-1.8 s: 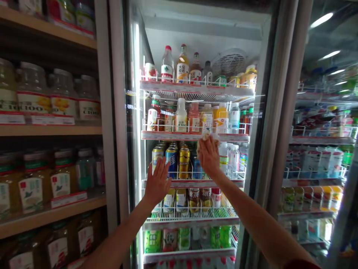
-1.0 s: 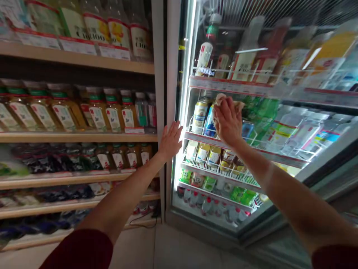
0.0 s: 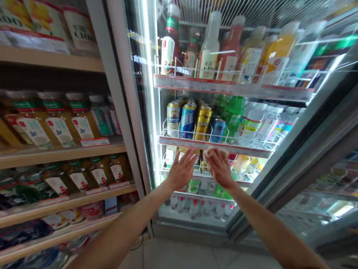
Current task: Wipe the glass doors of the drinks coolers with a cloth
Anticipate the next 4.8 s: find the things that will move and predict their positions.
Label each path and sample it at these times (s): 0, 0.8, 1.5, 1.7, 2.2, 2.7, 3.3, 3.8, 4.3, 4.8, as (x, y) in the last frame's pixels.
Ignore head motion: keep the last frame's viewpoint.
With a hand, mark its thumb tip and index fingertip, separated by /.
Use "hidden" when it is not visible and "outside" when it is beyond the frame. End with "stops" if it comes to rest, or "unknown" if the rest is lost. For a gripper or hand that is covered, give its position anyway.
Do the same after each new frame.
beige cleaning cloth: (211, 155) (288, 134) (293, 152) (248, 126) (238, 99) (209, 84) (142, 44) (166, 34) (206, 73) (212, 97)
left hand: (191, 169)/(197, 156) (226, 165)/(235, 153) (219, 158)/(228, 146) (211, 145)/(220, 129) (239, 126)/(244, 100) (209, 94)/(213, 71) (170, 65)/(163, 40) (177, 61)/(173, 33) (203, 86)/(213, 63) (201, 110)/(211, 95)
right hand: (210, 163)/(204, 154) (268, 145)/(281, 132) (272, 155)/(288, 144) (237, 135)/(242, 119) (225, 118)/(242, 99) (268, 104)/(292, 82) (286, 81)/(312, 56) (284, 85)/(309, 60) (280, 87)/(303, 58) (278, 80)/(295, 56)

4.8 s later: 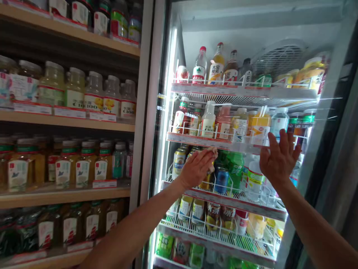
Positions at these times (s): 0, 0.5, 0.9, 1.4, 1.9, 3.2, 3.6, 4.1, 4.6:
beige cleaning cloth: (211, 156) (212, 168) (205, 160) (224, 171) (207, 130) (221, 170) (209, 180) (195, 183) (212, 135)
left hand: (202, 165)/(210, 155) (202, 179)/(213, 171) (199, 171)/(207, 161) (214, 177)/(226, 171) (205, 143)/(212, 130) (211, 177)/(222, 170) (196, 182)/(206, 175) (186, 187)/(197, 183) (206, 145)/(217, 136)
right hand: (262, 148)/(269, 133) (258, 152)/(268, 137) (259, 154)/(267, 139) (260, 155)/(266, 141) (259, 155)/(263, 141) (253, 160)/(261, 145) stops

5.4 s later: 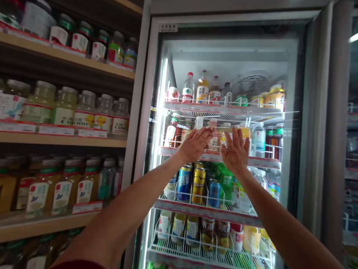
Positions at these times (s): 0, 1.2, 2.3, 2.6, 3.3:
beige cleaning cloth: (209, 134) (155, 108) (198, 163) (162, 145) (193, 144)
left hand: (202, 145)/(210, 135) (165, 116)/(164, 106) (188, 171)/(198, 163) (168, 158)/(168, 145) (198, 161)/(198, 145)

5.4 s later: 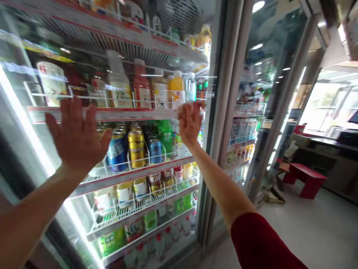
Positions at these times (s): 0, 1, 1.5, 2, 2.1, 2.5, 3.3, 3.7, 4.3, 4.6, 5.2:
beige cleaning cloth: (190, 111) (200, 125) (196, 131) (184, 138) (163, 150) (156, 157) (183, 149) (193, 157) (161, 194) (194, 192) (163, 208)
left hand: (113, 133)/(89, 105) (110, 150)/(95, 130) (110, 152)/(96, 133) unknown
right hand: (180, 119)/(182, 107) (184, 132)/(190, 120) (182, 139)/(188, 126) (175, 149)/(177, 136) (164, 158)/(160, 147) (161, 163)/(158, 152) (175, 160)/(177, 149) (183, 165)/(188, 156) (163, 200)/(162, 192) (183, 197)/(188, 186) (162, 212)/(162, 204)

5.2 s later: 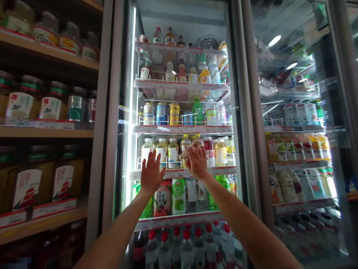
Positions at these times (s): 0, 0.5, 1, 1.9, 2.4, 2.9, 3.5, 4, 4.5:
beige cleaning cloth: (192, 151) (194, 157) (185, 168) (192, 178) (193, 192) (178, 199) (163, 185) (136, 175) (157, 186)
right hand: (191, 156)/(191, 146) (195, 161)/(193, 150) (188, 172)/(185, 162) (192, 185)/(189, 173) (196, 197)/(194, 185) (181, 206)/(176, 194) (158, 199)/(151, 188) (131, 195)/(121, 186) (152, 204)/(145, 193)

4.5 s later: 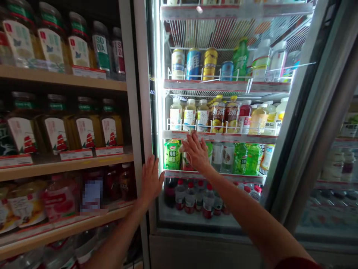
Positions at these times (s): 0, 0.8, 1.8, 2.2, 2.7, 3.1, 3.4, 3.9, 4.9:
beige cleaning cloth: (191, 145) (258, 142) (283, 147) (257, 138) (239, 132) (224, 126) (207, 142) (189, 113) (182, 118)
left hand: (163, 172)/(159, 159) (218, 173)/(219, 160) (214, 169)/(215, 157) (206, 167)/(206, 154) (198, 162)/(197, 148) (186, 159)/(186, 146) (177, 157)/(177, 145) (159, 148)/(156, 134) (157, 135)/(153, 120)
right hand: (187, 159)/(181, 149) (247, 154)/(250, 141) (266, 154)/(280, 143) (243, 151)/(251, 138) (229, 146)/(231, 132) (216, 143)/(214, 129) (204, 149)/(197, 138) (185, 132)/(178, 118) (182, 131)/(173, 118)

